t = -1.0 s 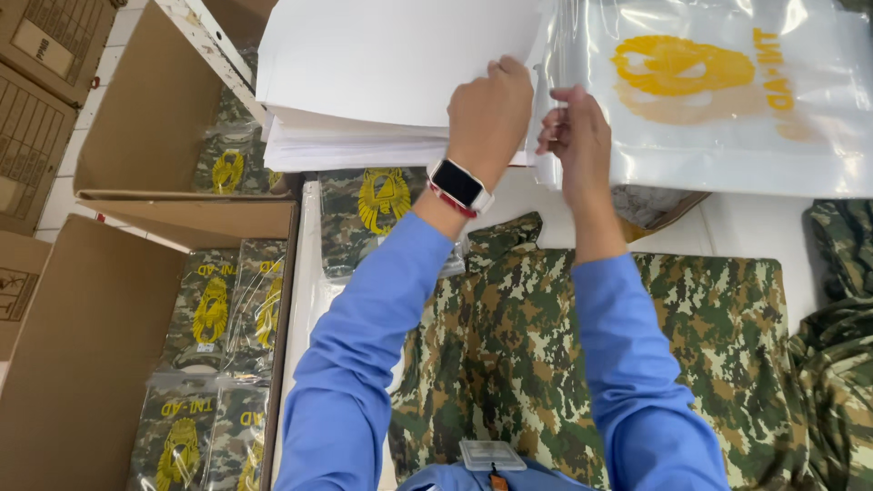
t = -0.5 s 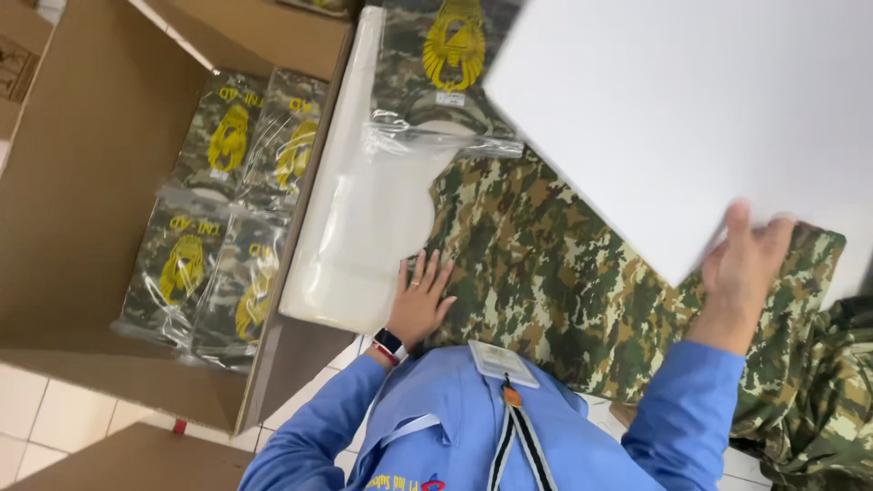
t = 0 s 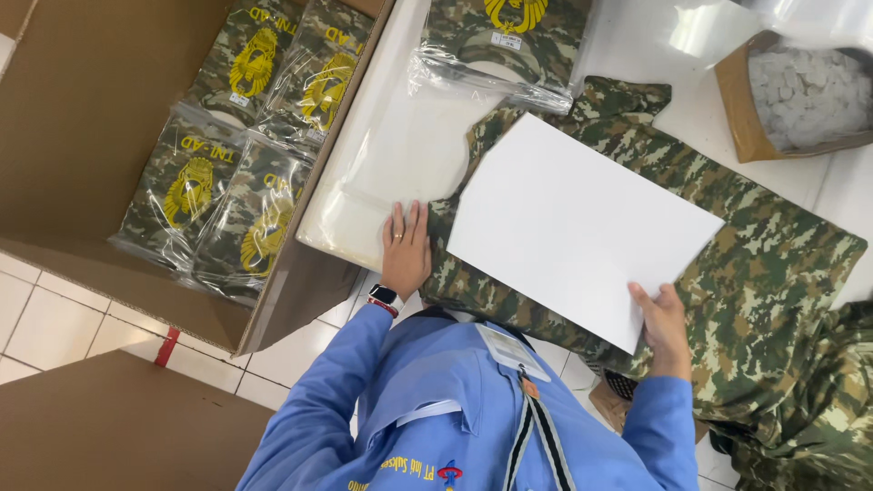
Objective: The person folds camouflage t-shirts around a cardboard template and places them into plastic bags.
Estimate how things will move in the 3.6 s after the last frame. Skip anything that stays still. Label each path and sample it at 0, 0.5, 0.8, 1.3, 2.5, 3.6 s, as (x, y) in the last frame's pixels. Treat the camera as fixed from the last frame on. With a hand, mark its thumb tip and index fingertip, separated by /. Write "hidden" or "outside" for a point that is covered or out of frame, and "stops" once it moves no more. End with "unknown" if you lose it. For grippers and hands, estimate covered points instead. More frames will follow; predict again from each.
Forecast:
white cardboard template: (573, 229) (552, 222) (559, 228) (564, 220) (552, 230) (505, 251)
camouflage t-shirt: (648, 252) (648, 252) (648, 252) (648, 252) (655, 267) (611, 263)
left hand: (426, 238)/(425, 205) (445, 246)/(434, 219) (447, 248)/(453, 230) (452, 242)/(461, 224) (518, 190)/(531, 197) (470, 157)/(462, 127)
right hand: (632, 282)/(649, 286) (607, 278)/(631, 276) (604, 277)/(633, 271) (625, 274)/(659, 267) (797, 318)/(802, 316) (713, 235)/(728, 221)

